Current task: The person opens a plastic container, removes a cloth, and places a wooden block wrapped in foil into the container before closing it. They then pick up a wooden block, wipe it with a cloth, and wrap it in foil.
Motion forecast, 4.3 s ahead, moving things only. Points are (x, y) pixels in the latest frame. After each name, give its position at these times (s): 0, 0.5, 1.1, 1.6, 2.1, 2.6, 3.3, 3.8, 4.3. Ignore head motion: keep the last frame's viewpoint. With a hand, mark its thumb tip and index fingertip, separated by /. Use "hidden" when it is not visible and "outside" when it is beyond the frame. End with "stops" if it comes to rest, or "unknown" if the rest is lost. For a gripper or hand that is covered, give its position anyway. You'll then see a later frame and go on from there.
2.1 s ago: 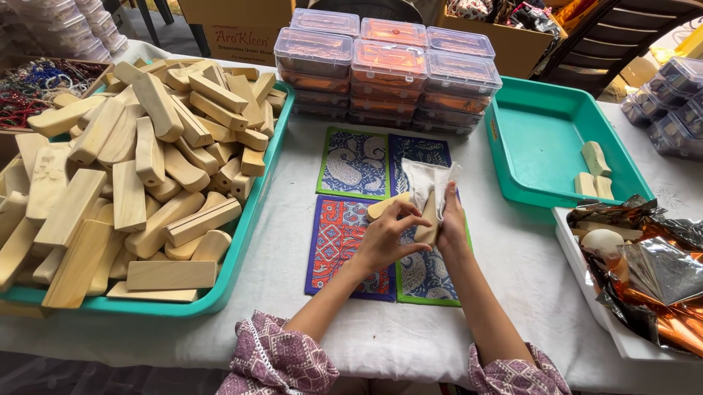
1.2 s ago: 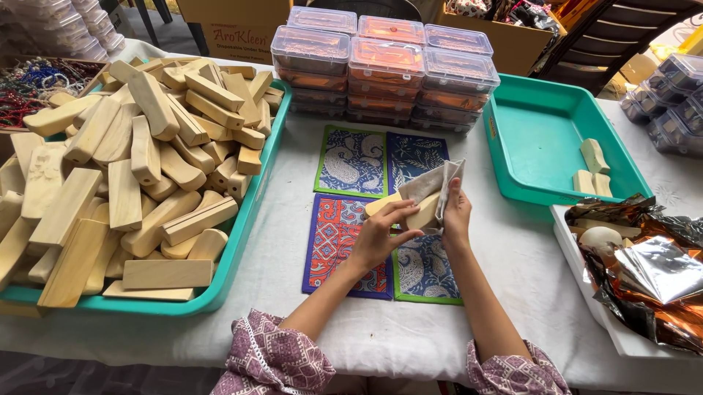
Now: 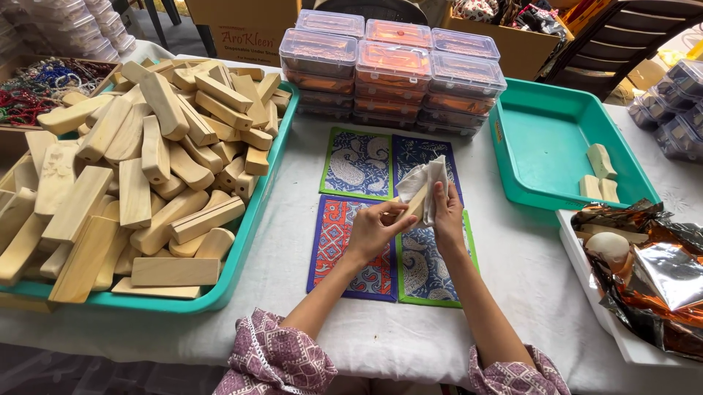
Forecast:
white cloth: (426, 183) (400, 208) (416, 212) (430, 189) (407, 221) (429, 190) (418, 210) (423, 196) (431, 200)
curved wooden block: (415, 205) (385, 183) (395, 197) (383, 199) stops
curved wooden block: hidden hidden (359, 179) (431, 211) (382, 195) (431, 217) (400, 197) (414, 205) (407, 209)
left hand: (413, 221)/(406, 204) (406, 221)/(372, 172) (360, 190)/(354, 178) (427, 246)/(420, 225) (398, 207)/(377, 174) (426, 246)/(426, 218) (406, 213)/(391, 176) (419, 238)/(410, 193) (406, 221)/(401, 197)
right hand: (442, 186)/(431, 184) (407, 195)/(397, 189) (421, 201)/(420, 201) (447, 184)/(439, 178) (413, 198)/(406, 195) (451, 184)/(444, 177) (426, 190)/(415, 192) (428, 189)/(414, 187) (441, 188)/(434, 186)

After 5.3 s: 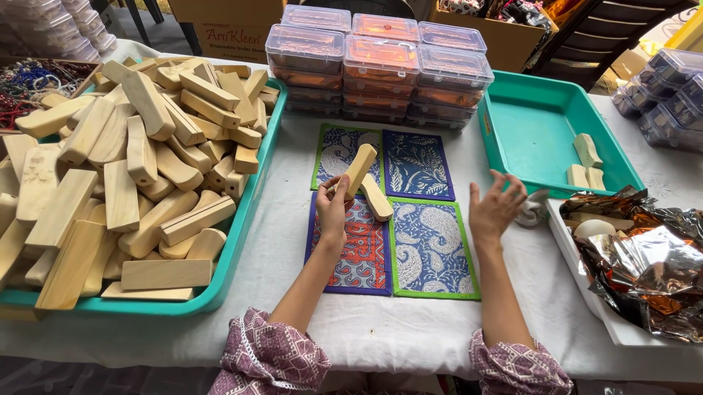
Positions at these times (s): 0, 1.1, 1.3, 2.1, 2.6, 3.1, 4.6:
curved wooden block: (376, 197) (398, 194) (406, 185) (400, 178) (384, 189) (387, 207) (392, 200)
curved wooden block: (358, 170) (362, 175) (361, 177) (368, 187) (370, 190) (385, 215) (390, 209)
left hand: (345, 178)/(343, 178) (352, 177)/(367, 179) (356, 182)/(349, 169) (373, 189)/(359, 173) (385, 199)/(353, 166) (381, 226)/(377, 182) (365, 209)/(366, 186)
right hand: (468, 187)/(495, 179) (398, 208)/(410, 195) (404, 199)/(415, 183) (400, 194)/(404, 174) (385, 209)/(388, 186) (390, 222)/(385, 204) (406, 215)/(404, 196)

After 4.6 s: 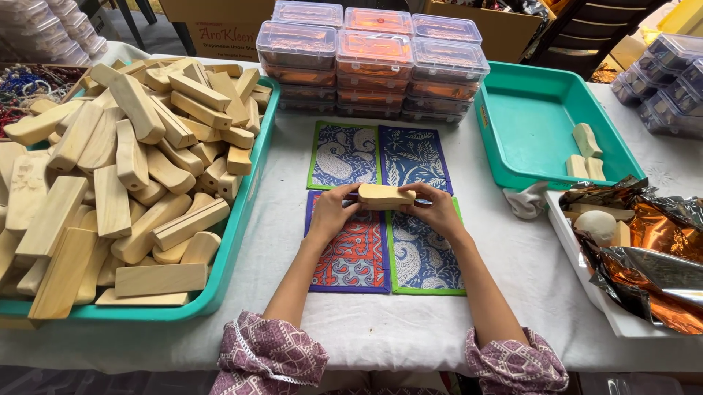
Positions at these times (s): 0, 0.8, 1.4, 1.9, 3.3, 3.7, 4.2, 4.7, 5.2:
curved wooden block: (387, 194) (386, 196) (386, 196) (386, 196) (386, 196) (386, 196) (386, 196) (386, 195) (407, 192)
curved wooden block: (386, 204) (386, 205) (386, 205) (386, 205) (386, 205) (386, 205) (386, 205) (385, 204) (407, 199)
silver and orange foil sheet: (659, 270) (659, 270) (648, 279) (654, 287) (388, 164) (396, 162) (358, 148) (345, 158) (365, 166)
left hand: (360, 205)/(361, 181) (364, 207)/(364, 177) (362, 208)/(362, 178) (362, 209)/(363, 179) (370, 185)/(372, 170) (378, 197)/(374, 191) (336, 173)/(313, 161) (332, 175)/(306, 164) (340, 193)/(314, 164)
right hand: (401, 210)/(400, 190) (623, 246)/(644, 207) (646, 276)/(651, 256) (648, 285)/(653, 250) (421, 183)/(415, 167) (451, 175)/(442, 172) (435, 172)/(424, 169) (396, 212)/(398, 185) (405, 205)/(405, 180)

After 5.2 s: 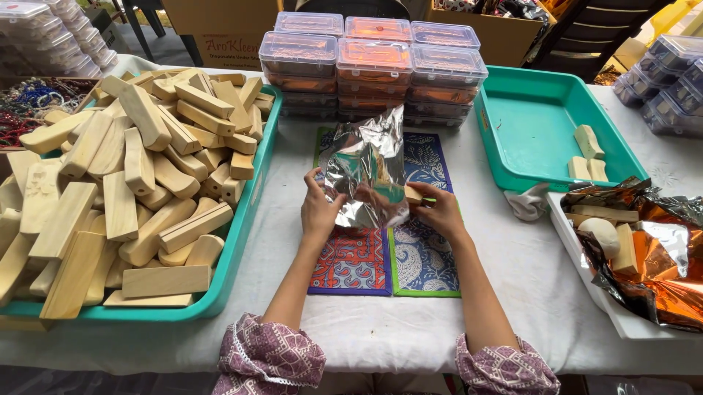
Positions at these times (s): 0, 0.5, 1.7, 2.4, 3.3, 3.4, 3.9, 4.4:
curved wooden block: (411, 195) (433, 160) (389, 202) stops
curved wooden block: (411, 202) (427, 168) (390, 210) stops
silver and orange foil sheet: (368, 170) (381, 180) stops
left hand: (345, 197)/(319, 170) (371, 216)/(371, 207) (376, 221)/(371, 189) (374, 222)/(373, 194) (364, 221)/(367, 193) (363, 221)/(367, 193) (366, 223)/(367, 194) (385, 240)/(382, 228)
right hand: (409, 208)/(409, 183) (438, 182)/(449, 162) (415, 199)/(422, 183) (417, 200)/(425, 180) (394, 220)/(396, 192) stops

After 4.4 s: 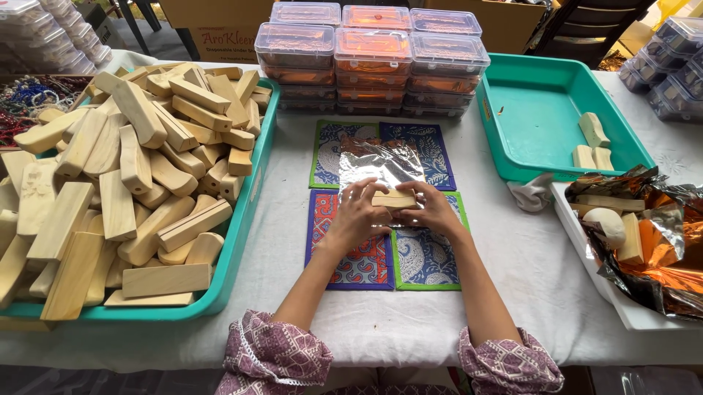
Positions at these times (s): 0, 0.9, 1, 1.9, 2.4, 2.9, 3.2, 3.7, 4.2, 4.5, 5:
silver and orange foil sheet: (381, 176) (379, 173) (379, 173) (379, 172) (378, 179) (376, 185) (376, 186) (379, 186) (382, 186) (380, 187) (378, 192)
left hand: (386, 234)/(383, 222) (386, 218)/(380, 214) (387, 219)/(380, 213) (365, 207)/(368, 190) (367, 205)/(366, 197) (368, 201)/(363, 201) (366, 198)/(360, 202) (383, 219)/(380, 200) (380, 214)/(379, 194) (380, 219)/(378, 188) (377, 219)/(376, 192)
right hand: (398, 214)/(396, 189) (397, 232)/(393, 184) (400, 224)/(395, 187) (399, 210)/(397, 187) (403, 201)/(401, 195) (405, 194)/(405, 197) (406, 193)/(403, 197) (406, 194)/(403, 197) (401, 196)/(404, 182) (396, 218)/(394, 188) (398, 217)/(395, 189)

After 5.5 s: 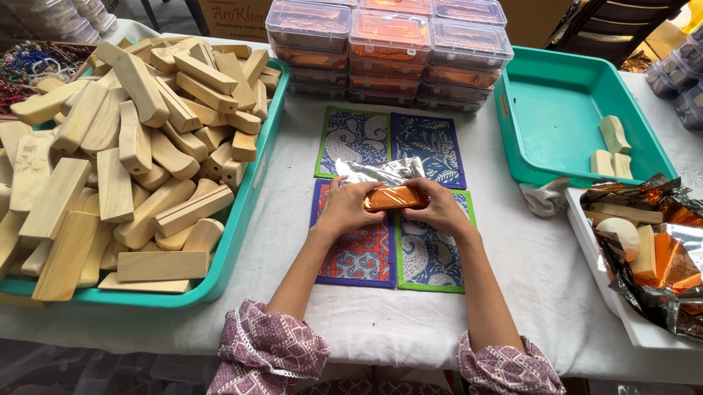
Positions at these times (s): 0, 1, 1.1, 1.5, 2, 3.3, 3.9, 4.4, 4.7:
silver and orange foil sheet: (388, 188) (388, 192) (387, 190) (387, 190) (388, 192) (390, 195) (395, 197) stops
left hand: (386, 216)/(383, 185) (363, 187)/(346, 164) (361, 192)/(346, 169) (356, 180)/(351, 181) (374, 193)/(363, 188) (373, 193)/(367, 189) (380, 213)/(381, 191) (377, 202)/(379, 190) (377, 197)/(375, 195)
right hand: (404, 214)/(404, 184) (406, 215)/(405, 185) (406, 215)/(405, 185) (405, 214)/(404, 186) (405, 215)/(404, 187) (414, 196)/(416, 166) (416, 194)/(409, 185) (407, 201)/(406, 190) (409, 197)/(408, 194)

